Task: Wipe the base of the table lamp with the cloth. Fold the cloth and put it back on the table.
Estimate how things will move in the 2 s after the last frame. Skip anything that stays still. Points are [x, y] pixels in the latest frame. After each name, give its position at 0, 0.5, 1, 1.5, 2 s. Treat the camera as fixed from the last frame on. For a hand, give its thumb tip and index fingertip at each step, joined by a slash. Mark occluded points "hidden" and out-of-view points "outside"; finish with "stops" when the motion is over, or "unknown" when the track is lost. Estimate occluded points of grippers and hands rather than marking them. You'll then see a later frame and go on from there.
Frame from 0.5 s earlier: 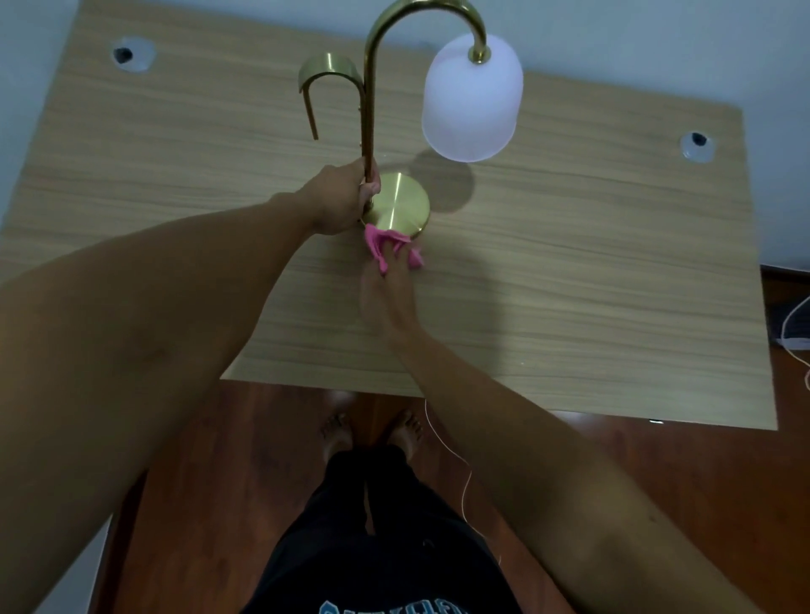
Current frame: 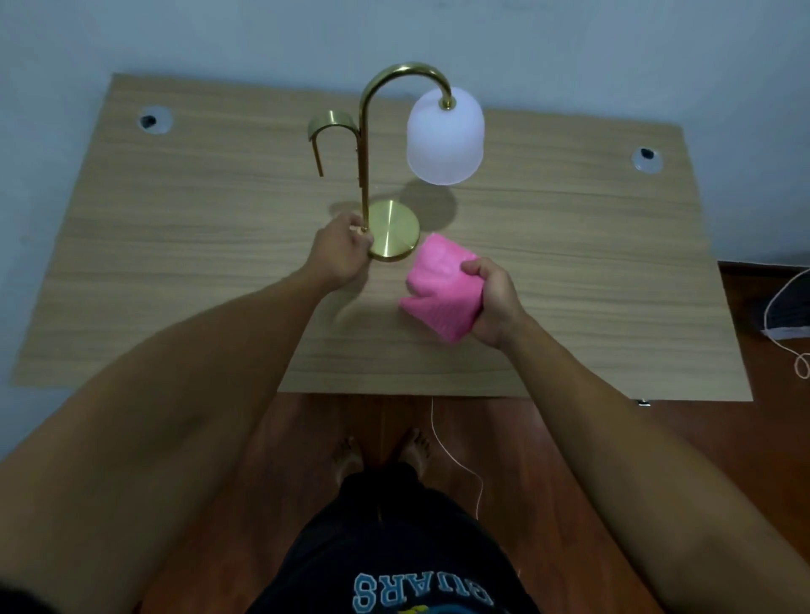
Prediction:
pink cloth: [443, 287] [435, 311] [511, 325] [569, 332] [560, 336]
left hand: [370, 236]/[365, 229] [411, 266]/[416, 270] [486, 278]/[471, 293] [543, 286]/[528, 306] [520, 315]/[521, 310]
right hand: [454, 268]/[451, 268] [449, 289]/[446, 282] [543, 304]/[535, 300] [610, 300]/[609, 308] [593, 308]/[594, 309]

